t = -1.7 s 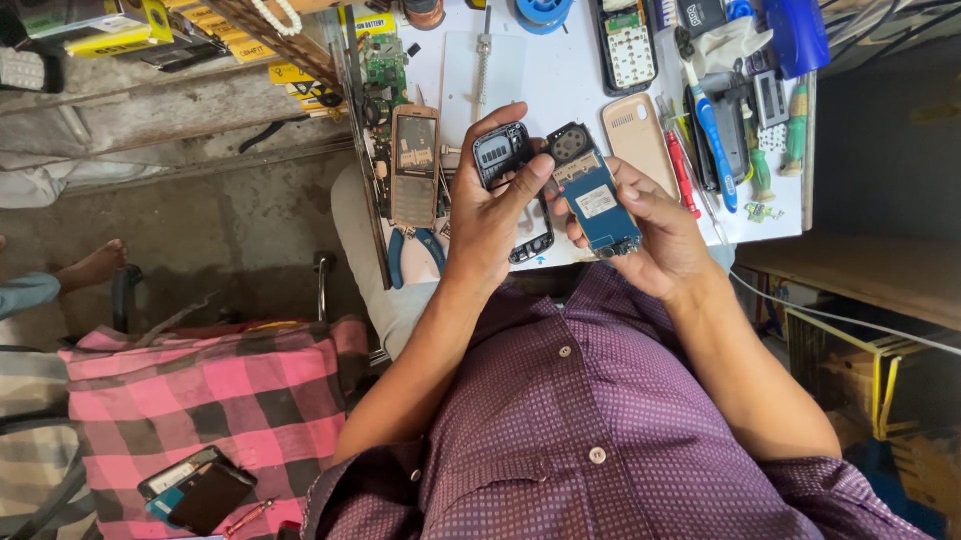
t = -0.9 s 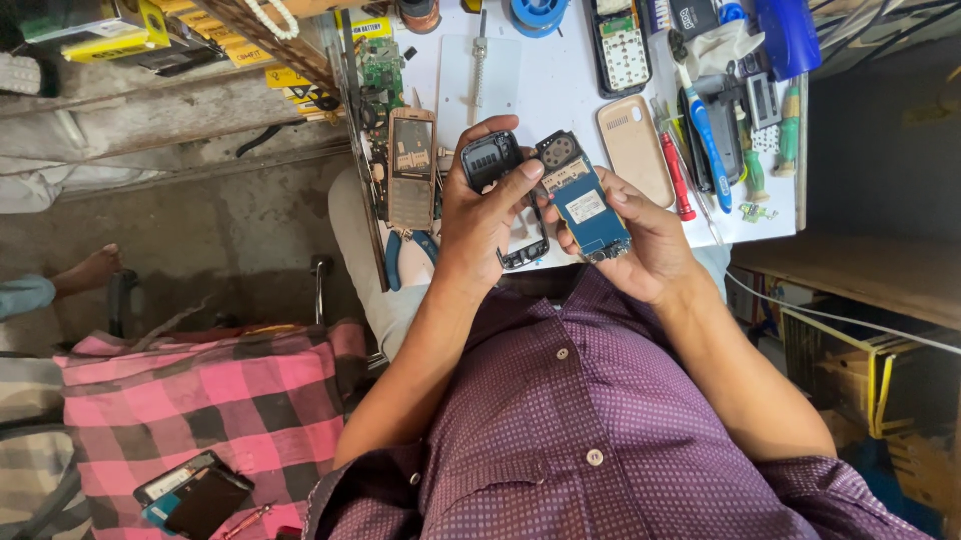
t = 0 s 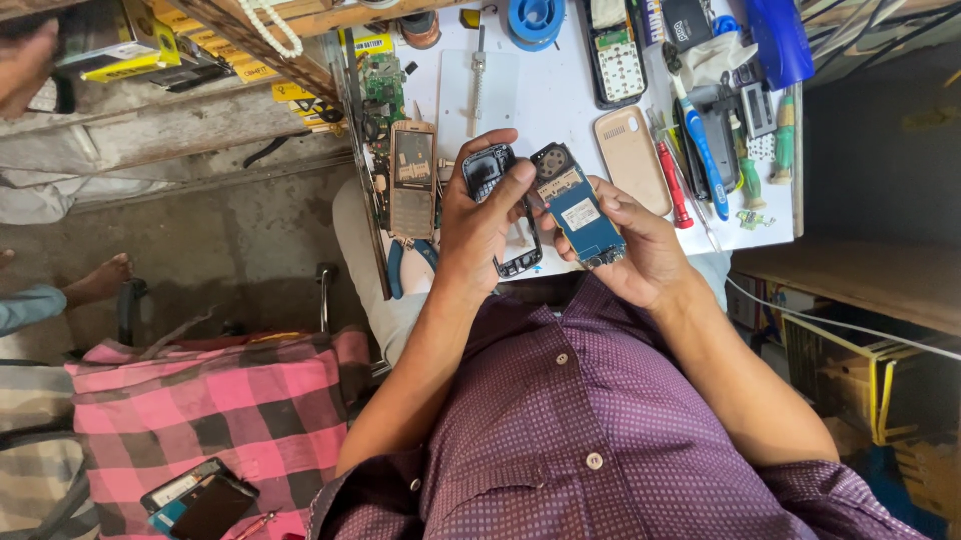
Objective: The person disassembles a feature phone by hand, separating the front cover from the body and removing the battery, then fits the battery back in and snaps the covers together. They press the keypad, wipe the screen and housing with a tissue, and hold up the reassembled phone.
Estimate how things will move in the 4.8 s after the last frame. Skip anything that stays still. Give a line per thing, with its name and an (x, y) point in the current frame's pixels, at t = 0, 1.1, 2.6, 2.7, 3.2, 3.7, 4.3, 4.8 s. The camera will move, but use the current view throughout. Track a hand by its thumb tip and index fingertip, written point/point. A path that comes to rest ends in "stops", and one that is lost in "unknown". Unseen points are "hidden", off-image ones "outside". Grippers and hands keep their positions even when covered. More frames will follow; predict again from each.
black phone housing frame: (502, 210) (539, 199) (523, 200) (525, 200) (534, 187) (553, 215) (581, 198) (571, 201)
phone circuit board with screen and keypad contacts: (577, 207) (544, 202) (524, 200) (526, 200) (535, 189) (553, 216) (580, 200) (569, 202)
left hand: (521, 169)/(513, 136) (479, 163)/(522, 123) (515, 176)/(518, 130) (518, 178)/(520, 134) (533, 189)/(531, 152) (546, 217)/(548, 186) (583, 232)/(577, 217) (571, 235)/(567, 218)
right hand: (610, 201)/(560, 189) (541, 233)/(550, 185) (559, 224)/(551, 208) (559, 223)/(554, 208) (544, 238)/(550, 207) (580, 203)/(594, 150) (609, 166)/(610, 142) (593, 179)/(593, 144)

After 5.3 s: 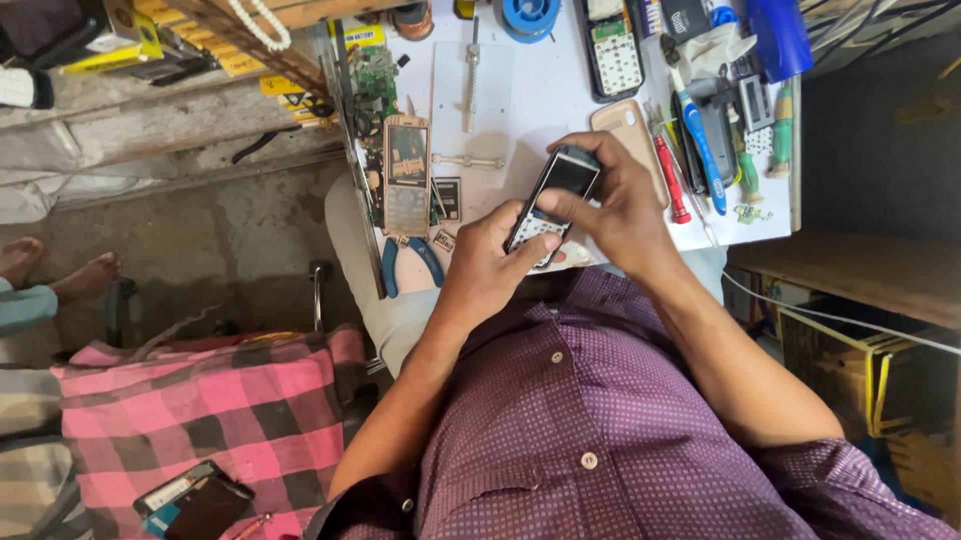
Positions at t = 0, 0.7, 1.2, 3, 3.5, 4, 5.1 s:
black phone housing frame: (553, 207) (560, 208) (553, 200) (550, 178) (545, 186) (538, 183) (562, 185)
phone circuit board with screen and keypad contacts: (553, 208) (559, 210) (553, 202) (550, 179) (545, 187) (538, 185) (562, 187)
crumpled white tissue: (716, 51) (716, 51) hidden outside hidden hidden (566, 149)
left hand: (555, 237)/(551, 220) (563, 239)/(561, 225) (561, 231)/(559, 194) (560, 211)/(556, 169) (555, 218)/(549, 176) (551, 214)/(543, 168) (566, 217)/(559, 163)
right hand: (546, 196)/(556, 156) (554, 181)/(555, 158) (727, 63)/(727, 40) outside unknown

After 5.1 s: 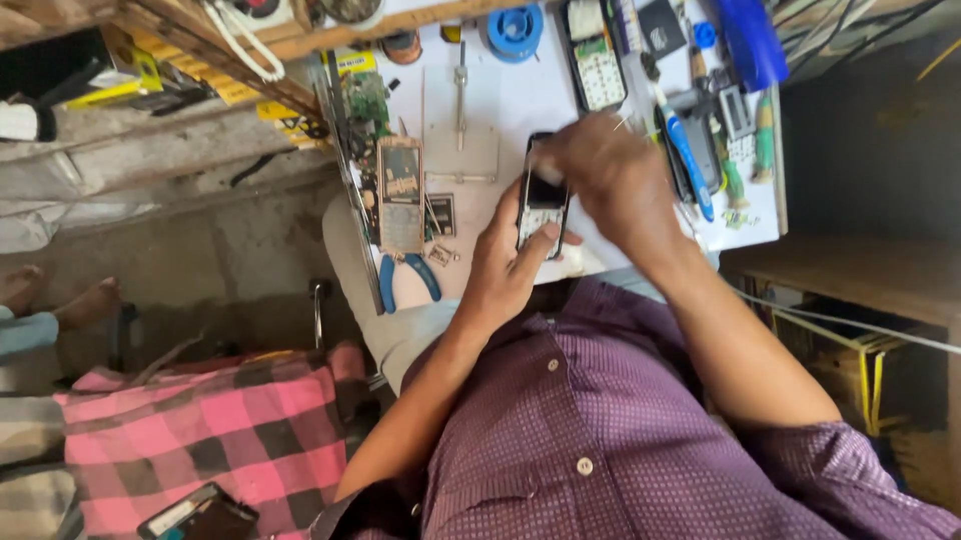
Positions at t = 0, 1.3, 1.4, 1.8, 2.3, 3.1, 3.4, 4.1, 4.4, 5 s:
black phone housing frame: (544, 197) (545, 204) (545, 204) (540, 207) (536, 202) (543, 204) (542, 204) (516, 190) (518, 189) (523, 195)
phone circuit board with screen and keypad contacts: (544, 198) (545, 205) (545, 206) (539, 211) (536, 204) (543, 206) (542, 206) (516, 191) (518, 191) (523, 196)
crumpled white tissue: (544, 162) hidden hidden hidden (541, 180) (551, 160) (557, 164) (572, 172) (563, 183) (558, 184)
left hand: (548, 226)/(540, 175) (551, 235)/(547, 184) (552, 236)/(550, 188) (550, 238)/(540, 183) (544, 234)/(533, 181) (548, 237)/(539, 185) (548, 232)/(538, 179) (527, 218)/(521, 173) (529, 218)/(525, 174) (532, 224)/(531, 177)
right hand: (568, 180)/(548, 169) (560, 187)/(548, 179) (555, 187)/(542, 182) (557, 184)/(539, 183) (557, 180)/(542, 172) (555, 181)/(543, 171) (556, 187)/(543, 180) (592, 171)/(590, 155) (570, 200)/(570, 169) (560, 192)/(559, 175)

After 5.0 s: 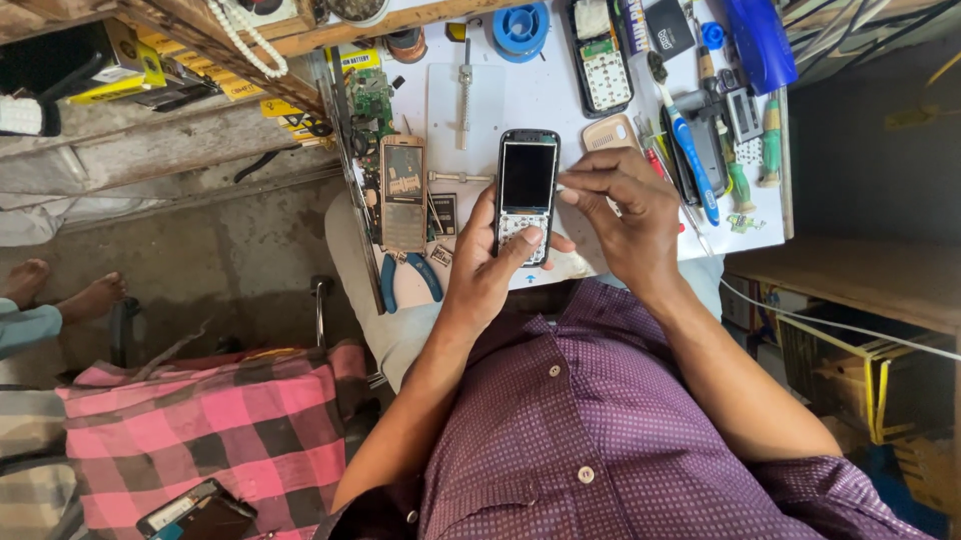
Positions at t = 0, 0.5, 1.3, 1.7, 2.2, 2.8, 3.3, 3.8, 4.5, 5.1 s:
black phone housing frame: (527, 197) (522, 193) (477, 192) (469, 195) (472, 192) (503, 188) (522, 201) (508, 198) (526, 206) (520, 198)
phone circuit board with screen and keypad contacts: (527, 198) (522, 195) (477, 194) (469, 196) (472, 193) (503, 189) (522, 203) (509, 199) (526, 208) (520, 201)
crumpled white tissue: (563, 186) (577, 161) (681, 35) (689, 31) stops
folded white tissue strip: hidden hidden hidden hidden (470, 35) (540, 165) (516, 197) (538, 172) (515, 169) (527, 156)
left hand: (536, 227)/(535, 178) (535, 224)/(528, 176) (491, 220)/(477, 169) (486, 223)/(468, 173) (485, 218)/(466, 168) (515, 216)/(503, 169) (531, 229)/(515, 172) (527, 225)/(520, 176) (530, 230)/(526, 182) (526, 226)/(520, 175)
right hand: (565, 194)/(565, 177) (585, 175)/(583, 157) (689, 59)/(658, 30) (469, 35)/(432, 13) (501, 75)/(482, 43) (557, 187)/(554, 164) (535, 250)/(509, 179) (546, 248)/(521, 173) stops

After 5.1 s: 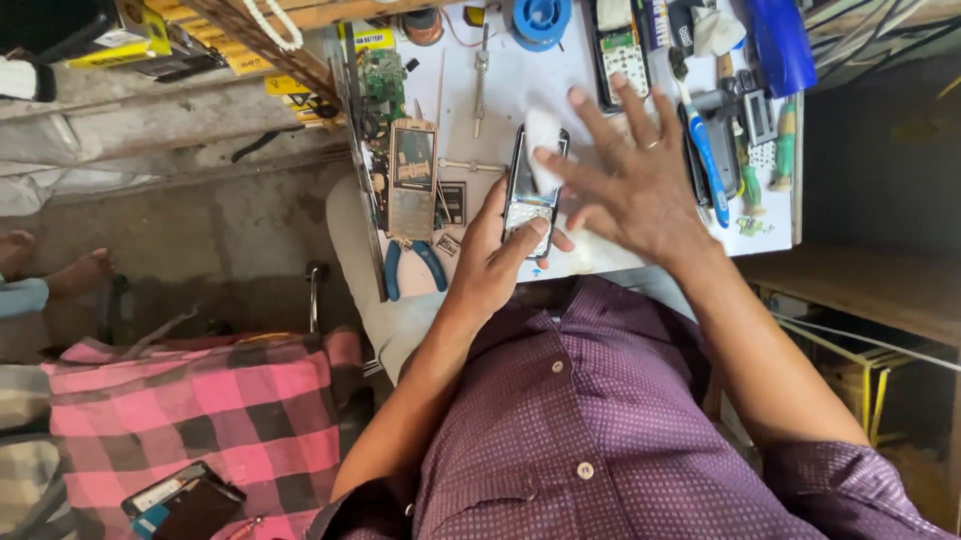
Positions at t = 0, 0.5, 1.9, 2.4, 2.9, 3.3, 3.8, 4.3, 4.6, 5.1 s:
black phone housing frame: (535, 192) (540, 193) (537, 194) (529, 195) (520, 193) (480, 178) (404, 175) (341, 178) (347, 179) (366, 173)
phone circuit board with screen and keypad contacts: (535, 195) (540, 196) (537, 195) (529, 196) (520, 194) (480, 181) (404, 177) (341, 179) (349, 180) (368, 174)
gold phone front cover with keypad: (411, 180) (411, 180) (411, 180) (411, 180) (411, 180) (411, 180) (411, 180) (411, 180) (413, 179) (470, 160)
folded white tissue strip: (544, 150) (522, 184) (524, 155) (537, 172) (552, 166) (572, 165) (626, 140) stops
left hand: (539, 221)/(535, 169) (543, 223)/(535, 168) (543, 224)/(539, 169) (533, 225)/(532, 170) (526, 222)/(528, 176) (491, 211)/(484, 158) (422, 205)/(404, 157) (372, 200)/(343, 159) (375, 199)/(346, 157) (401, 199)/(371, 150)
right hand: (554, 240)/(535, 165) (549, 249)/(525, 163) (550, 246)/(525, 162) (568, 210)/(544, 166) (579, 189)/(558, 166) (603, 178)/(608, 167) (710, 127)/(712, 104) (450, 222)/(441, 197) (433, 211)/(423, 184) (489, 180)/(500, 149)

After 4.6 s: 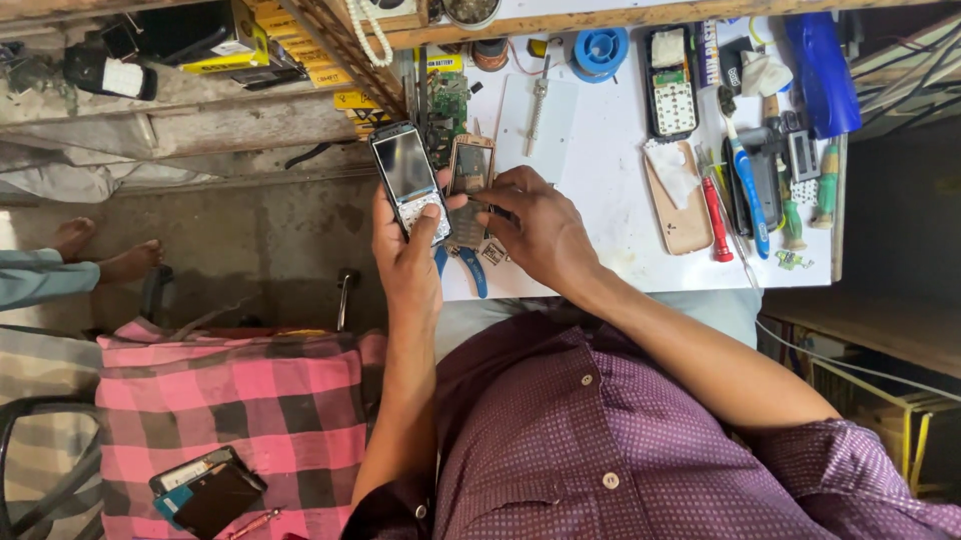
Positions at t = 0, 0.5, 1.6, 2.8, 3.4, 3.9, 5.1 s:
black phone housing frame: (410, 185) (431, 180) (547, 147) (500, 183) (552, 228) (560, 227) hidden
phone circuit board with screen and keypad contacts: (411, 186) (433, 181) (548, 150) (500, 184) (554, 229) (559, 229) hidden
gold phone front cover with keypad: (468, 191) (522, 177) (615, 187) (608, 186) (627, 185) (603, 206) (563, 212)
left hand: (433, 205)/(411, 166) (460, 205)/(437, 160) (578, 171)/(554, 133) (508, 194)/(498, 169) (550, 242)/(535, 215) (560, 227)/(549, 189) (566, 235)/(564, 172)
right hand: (483, 221)/(477, 196) (538, 197)/(550, 169) (627, 209)/(622, 161) (619, 212)/(612, 187) (636, 211)/(631, 187) (610, 234)/(607, 205) (677, 190)/(678, 175)

